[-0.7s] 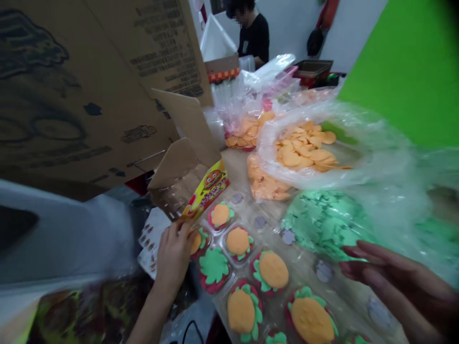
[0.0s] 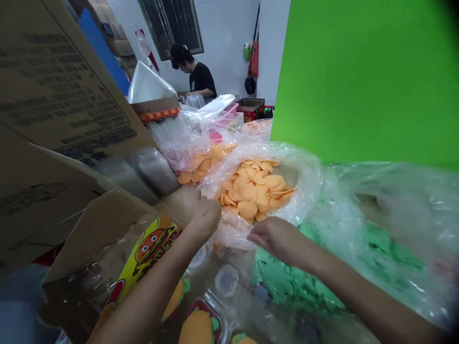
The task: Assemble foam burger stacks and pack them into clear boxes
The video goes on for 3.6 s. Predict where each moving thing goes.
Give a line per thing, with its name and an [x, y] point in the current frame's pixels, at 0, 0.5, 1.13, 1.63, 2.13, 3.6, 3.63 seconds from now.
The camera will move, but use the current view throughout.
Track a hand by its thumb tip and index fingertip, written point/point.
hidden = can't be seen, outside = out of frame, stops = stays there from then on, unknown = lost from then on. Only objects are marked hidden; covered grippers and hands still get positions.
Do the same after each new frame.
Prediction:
orange foam bun slice: hidden hidden hidden hidden [252, 202] outside outside
right hand: [250, 235]/[256, 240] [236, 191]/[235, 185] [261, 181]/[263, 177] [238, 184]/[237, 178] unknown

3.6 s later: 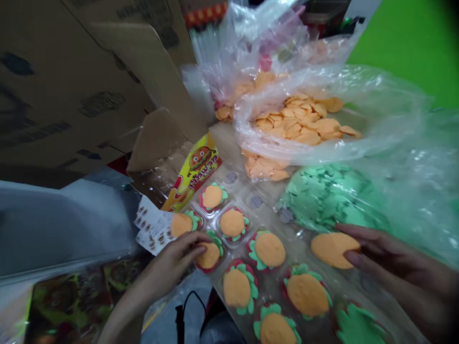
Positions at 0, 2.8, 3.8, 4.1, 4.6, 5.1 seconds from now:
orange foam bun slice: [208, 254] hidden hidden [206, 244] stops
orange foam bun slice: [335, 249] hidden hidden [365, 329] stops
orange foam bun slice: hidden hidden [404, 214] [436, 292] outside hidden
right hand: [342, 251]/[337, 230] [320, 146]/[306, 141] unknown

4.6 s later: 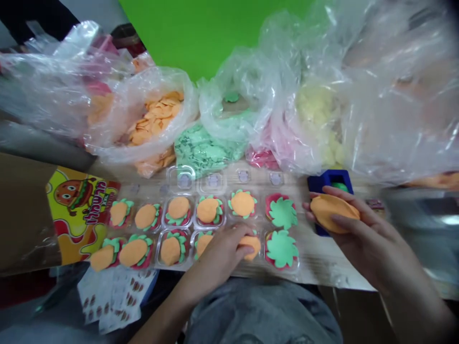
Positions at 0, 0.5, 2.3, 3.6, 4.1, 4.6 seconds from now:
orange foam bun slice: [334, 212] [299, 237] [283, 247] stops
left hand: [249, 245]/[256, 236] [304, 260]/[312, 236] [49, 264]/[70, 254] outside [226, 133]/[235, 125] [286, 211]/[280, 203]
right hand: [332, 210]/[328, 189] [318, 261]/[301, 214] unknown

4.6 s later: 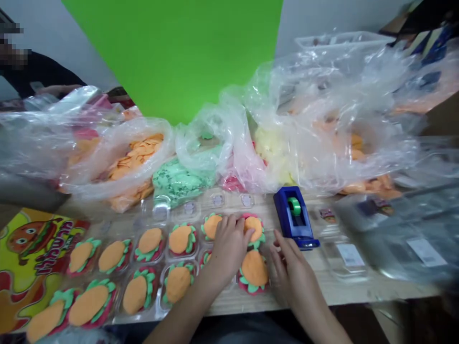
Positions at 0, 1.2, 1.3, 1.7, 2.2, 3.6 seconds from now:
orange foam bun slice: [255, 268] [255, 268] [255, 268] [254, 269] [259, 278] [250, 271]
left hand: [251, 230]/[248, 223] [248, 224]/[252, 217] [248, 222]/[253, 218] [243, 267]/[246, 248] [264, 295]/[263, 266] [225, 274]/[225, 262]
right hand: [274, 249]/[269, 233] [265, 240]/[260, 228] [265, 241]/[259, 228] [273, 282]/[265, 262] [271, 294]/[268, 275] [244, 285]/[236, 272]

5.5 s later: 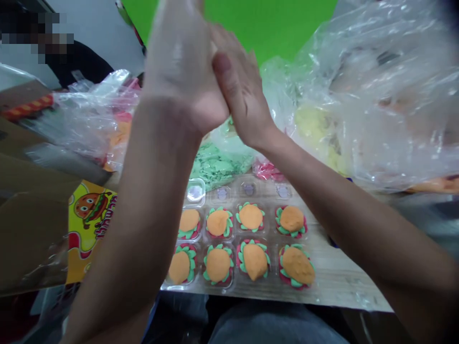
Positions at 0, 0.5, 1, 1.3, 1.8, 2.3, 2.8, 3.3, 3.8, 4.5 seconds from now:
clear clamshell box with foam burger: [291, 220] [291, 220] [291, 220] [291, 220] [291, 220] [293, 222] [288, 216] [295, 227] [341, 247] [333, 250]
right hand: [237, 46]/[214, 23] [280, 74]/[272, 58] [317, 84]/[288, 83] unknown

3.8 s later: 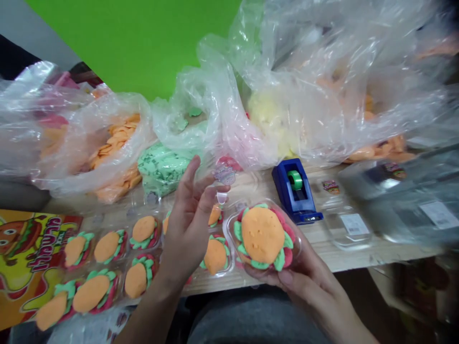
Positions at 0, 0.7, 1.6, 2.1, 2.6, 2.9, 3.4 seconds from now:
clear clamshell box with foam burger: [263, 236] [260, 239] [253, 241] [252, 244] [250, 243] [245, 240] [239, 240]
left hand: [211, 190]/[197, 159] [269, 290]/[268, 246] [253, 283]/[255, 265] [238, 273]/[259, 274] [260, 285]/[250, 250] [234, 267]/[245, 262] [223, 263]/[243, 258]
right hand: [278, 265]/[274, 211] [281, 262]/[276, 215] [282, 246]/[269, 209] [286, 238]/[271, 210] [274, 256]/[266, 215] [269, 240]/[257, 213] [267, 234]/[249, 211]

